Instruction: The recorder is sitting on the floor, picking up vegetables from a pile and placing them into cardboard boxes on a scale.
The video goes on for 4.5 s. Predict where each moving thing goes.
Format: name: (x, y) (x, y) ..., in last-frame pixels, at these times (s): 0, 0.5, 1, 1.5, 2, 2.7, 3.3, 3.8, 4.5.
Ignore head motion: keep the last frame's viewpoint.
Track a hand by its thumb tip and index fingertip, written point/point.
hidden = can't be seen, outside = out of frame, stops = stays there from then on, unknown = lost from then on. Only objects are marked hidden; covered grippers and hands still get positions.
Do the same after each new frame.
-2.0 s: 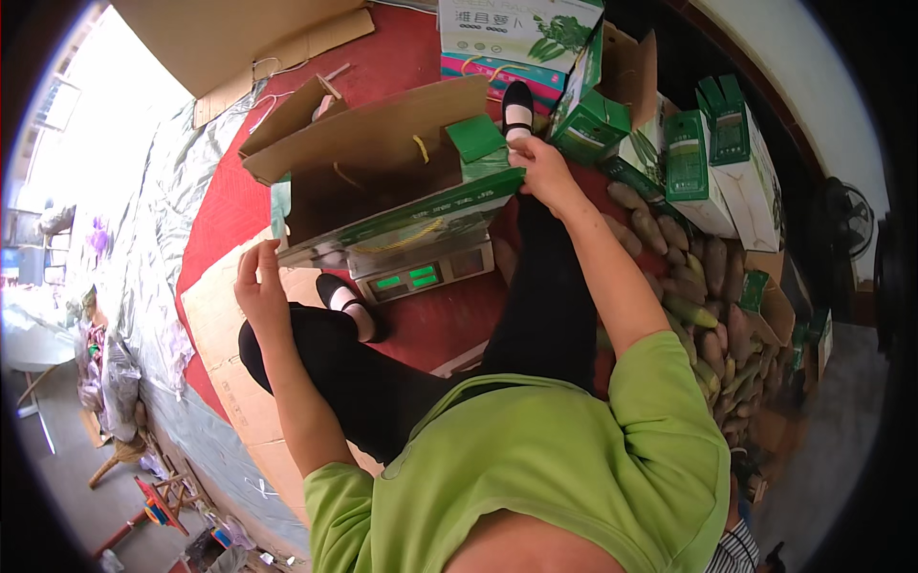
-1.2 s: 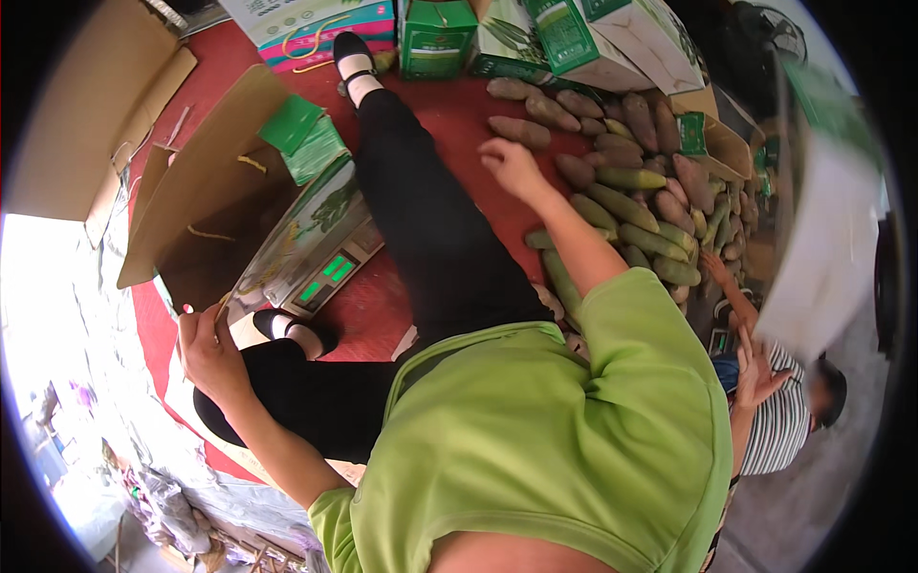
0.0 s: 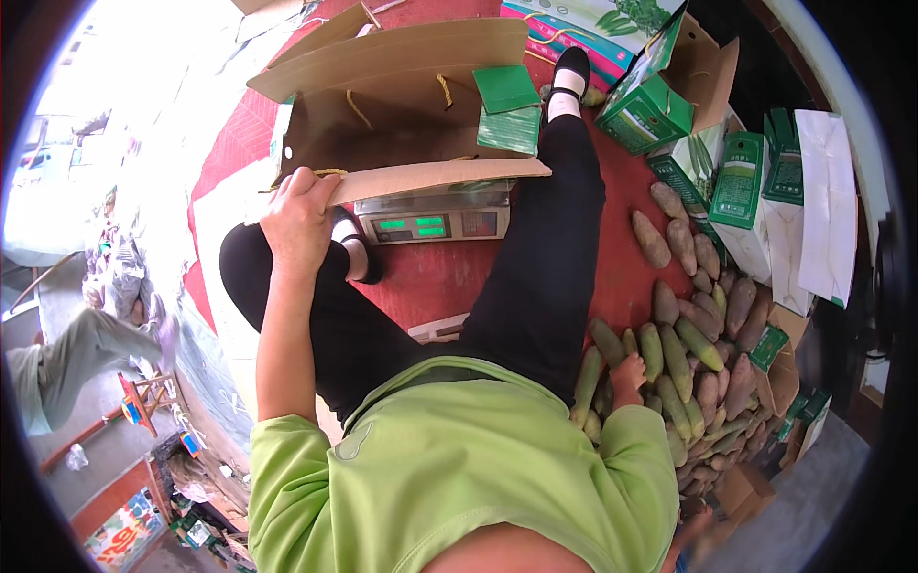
open green and white carton with yellow handles: (402, 122) (406, 123) (409, 126) (380, 126) (385, 125) (398, 125) (395, 123) (387, 129) (385, 129)
green radish: (607, 342) (605, 344) (669, 213) (375, 142) hidden hidden hidden hidden hidden
green radish: (587, 381) (587, 381) (587, 381) (587, 381) hidden hidden (607, 331) (692, 169) (398, 121)
left hand: (326, 196)/(335, 179) (323, 203)/(335, 183) (326, 203)/(338, 188) (332, 203)/(339, 198) (336, 200)/(343, 197) (345, 193)/(353, 184) (345, 193)/(352, 187) (360, 195)/(363, 191) (346, 200)/(350, 197)
right hand: (615, 371)/(631, 357) (605, 374)/(630, 361) (676, 265)/(708, 239) (439, 142)/(425, 102) (618, 145)/(624, 126) (591, 356)/(603, 344) (588, 347)/(615, 331) (688, 177)/(728, 142) (426, 125)/(406, 75)

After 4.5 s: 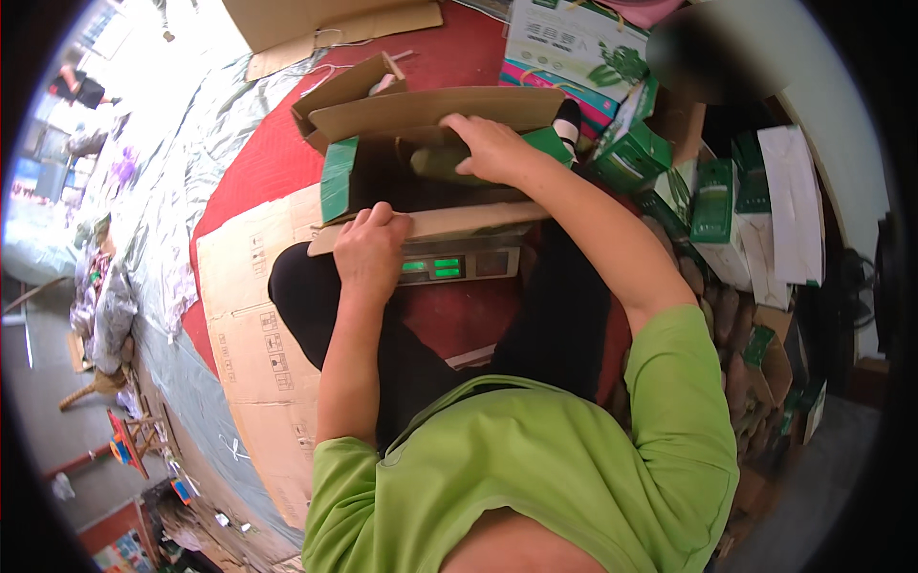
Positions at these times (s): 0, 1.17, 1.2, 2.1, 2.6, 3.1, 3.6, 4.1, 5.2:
open green and white carton with yellow handles: (438, 169) (458, 168) (457, 167) (460, 158) (448, 161) (466, 163) (456, 166) (457, 164) (450, 166)
green radish: hidden (666, 443) (666, 443) (669, 356) (658, 163) hidden hidden hidden hidden
green radish: hidden (725, 432) (725, 432) (725, 432) (725, 432) (725, 432) (725, 432) (703, 416) (518, 152)
left hand: (400, 231)/(403, 229) (373, 209)/(379, 197) (373, 209)/(379, 197) (388, 231)/(401, 214) (391, 228)/(404, 213) (385, 217)/(394, 203) (374, 212)/(378, 200) (372, 220)/(384, 204) (387, 234)/(401, 218)
right hand: (464, 169)/(448, 124) (637, 410)/(650, 406) (640, 414)/(653, 410) (657, 363)/(680, 344) (645, 165)/(675, 125) (620, 256)/(626, 246) (656, 414)/(664, 405) (650, 441)/(667, 430) (564, 185)/(575, 141)

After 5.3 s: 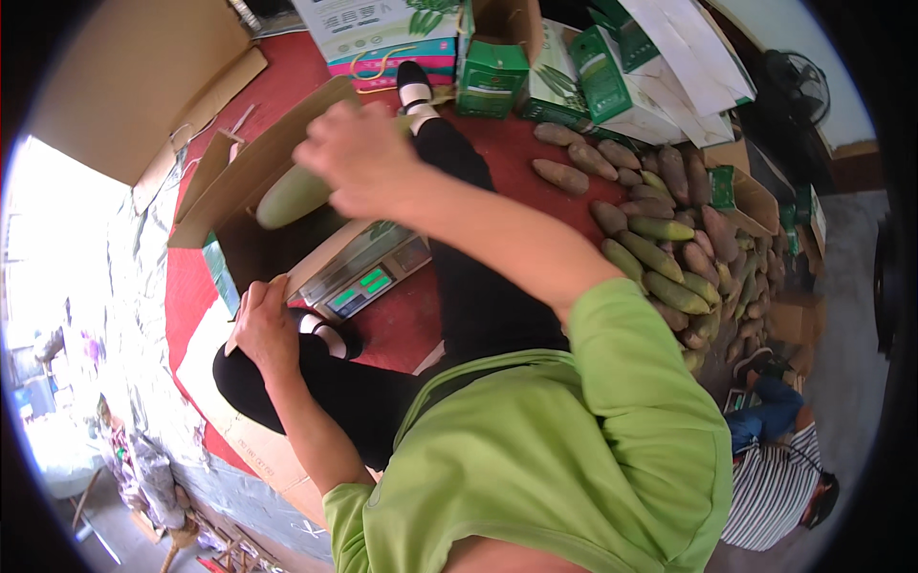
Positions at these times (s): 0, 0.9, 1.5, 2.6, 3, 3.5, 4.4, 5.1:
open green and white carton with yellow handles: (294, 212) (314, 198) (311, 204) (297, 206) (291, 212) (286, 220) (297, 223) (325, 196)
green radish: (676, 294) (676, 294) (675, 292) (626, 227) (483, 111) (275, 210) hidden hidden
left hand: (279, 301)/(282, 279) (267, 283)/(268, 270) (265, 286)/(263, 276) (285, 293)/(284, 277) (285, 289)/(286, 275) (285, 289)/(287, 273) (281, 285)/(281, 269) (255, 279)/(241, 265)
right hand: (341, 183)/(318, 161) (616, 269)/(619, 262) (653, 274)/(675, 258) (646, 233)/(650, 236) (563, 114)/(563, 86) (273, 204)/(266, 162) (520, 187)/(519, 169) (547, 319)/(549, 320)

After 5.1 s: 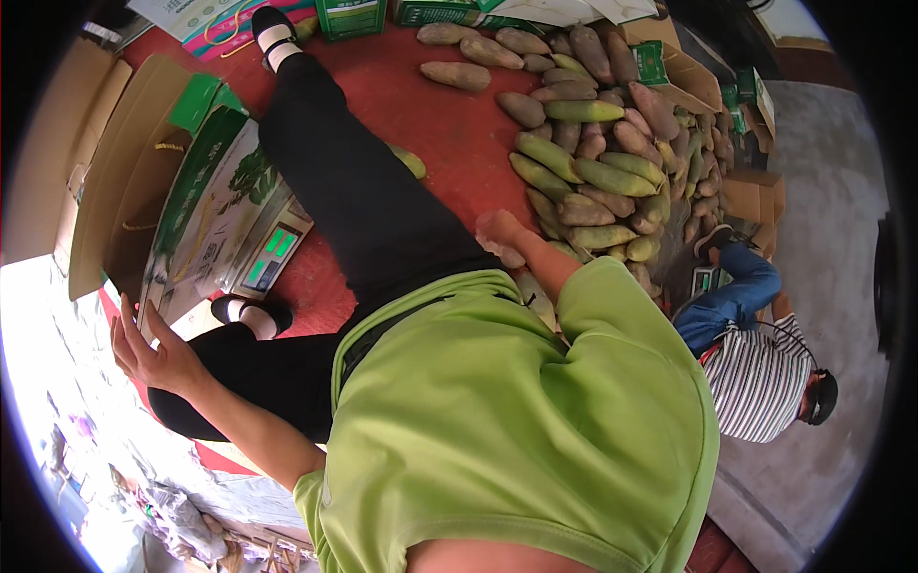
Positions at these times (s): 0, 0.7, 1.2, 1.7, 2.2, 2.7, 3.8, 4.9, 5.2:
open green and white carton with yellow handles: (179, 186) (171, 193) (173, 210) (176, 214) (175, 202) stops
green radish: (614, 178) (614, 178) (614, 178) (614, 178) (550, 143) outside hidden hidden hidden
left hand: (144, 302)/(126, 296) (140, 309)/(123, 299) (151, 301)/(130, 290) (153, 294)/(129, 285) (163, 292)/(153, 291) (165, 289)/(159, 292) (155, 287)/(134, 275) (142, 297)/(124, 289) (145, 302)/(125, 290)
right hand: (474, 229)/(478, 229) (582, 180)/(581, 162) (589, 186)/(589, 155) (584, 184)/(577, 163) (555, 157)/(557, 129) outside (500, 231)/(502, 229) (579, 241)/(578, 226) (578, 241)/(575, 233)

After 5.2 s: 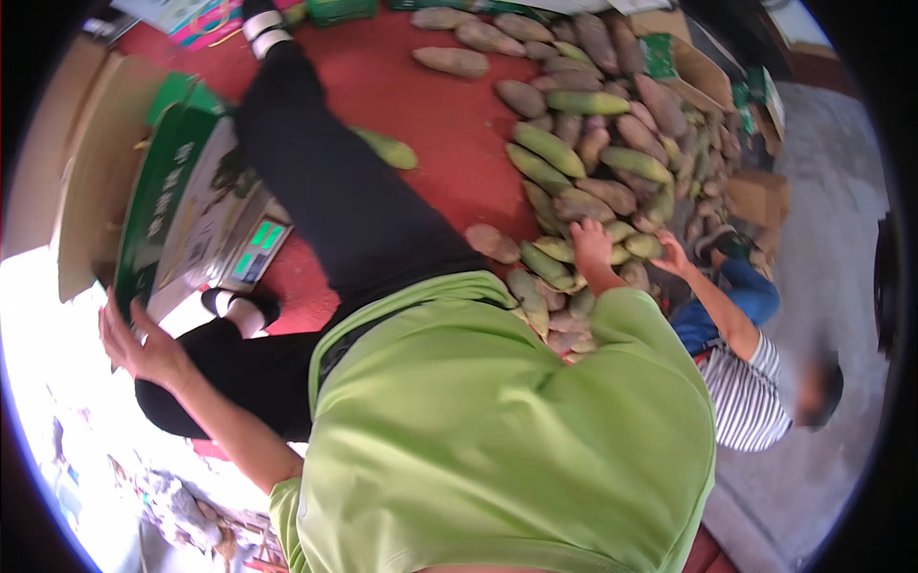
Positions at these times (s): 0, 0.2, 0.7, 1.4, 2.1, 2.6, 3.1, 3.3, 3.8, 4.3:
green radish: hidden (582, 211) (516, 87) hidden hidden hidden hidden hidden hidden hidden
left hand: (129, 299)/(110, 289) (138, 291)/(119, 281) (145, 287)/(129, 282) (144, 284)/(127, 275) (124, 300)/(106, 294) (118, 326)/(96, 325) (86, 348)/(81, 343) (100, 311)/(90, 307) (83, 332)/(86, 319) (88, 340)/(93, 326)
right hand: (579, 240)/(576, 231) (582, 241)/(583, 219) (530, 87)/(546, 55) (370, 98)/(369, 76) (477, 239)/(473, 233) (488, 242)/(479, 240) (435, 68)/(431, 54) (298, 25)/(294, 11) (471, 152)/(470, 144) (541, 142)/(542, 118)

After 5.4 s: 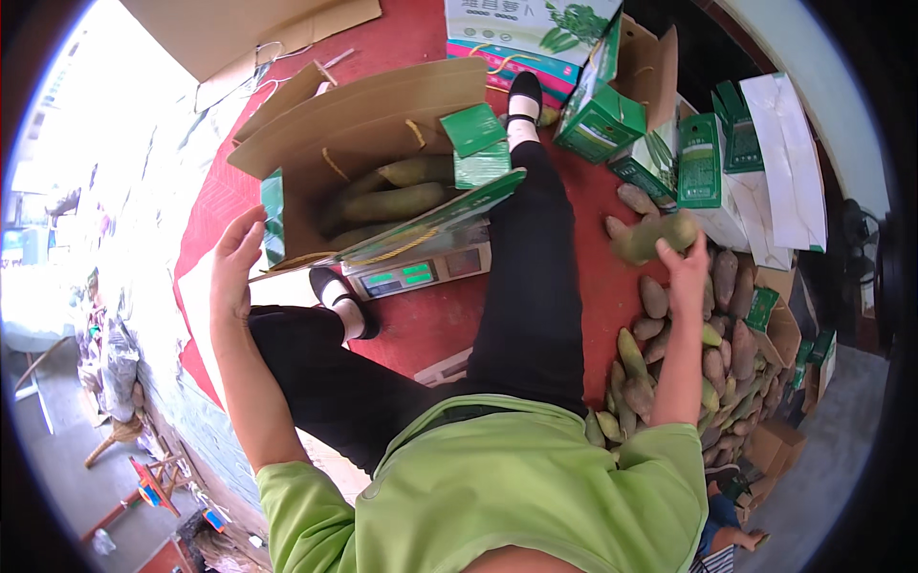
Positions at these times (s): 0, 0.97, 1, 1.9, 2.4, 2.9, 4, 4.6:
open green and white carton with yellow handles: (380, 175) (380, 175) (380, 175) (330, 172) (219, 296) (287, 433) hidden hidden
left hand: (258, 223)/(260, 208) (261, 217)/(254, 198) (261, 219)/(252, 199) (254, 265)/(251, 266) (198, 386)/(198, 383) (249, 386)/(242, 376) (437, 274)/(447, 263) (418, 261)/(428, 253)
right hand: (660, 243)/(683, 212) (562, 137)/(559, 124) (564, 133)/(562, 121) (343, 59)/(351, 51) (203, 233)/(202, 219) (267, 410)/(266, 393) (752, 247)/(762, 248) (751, 184)/(781, 185)

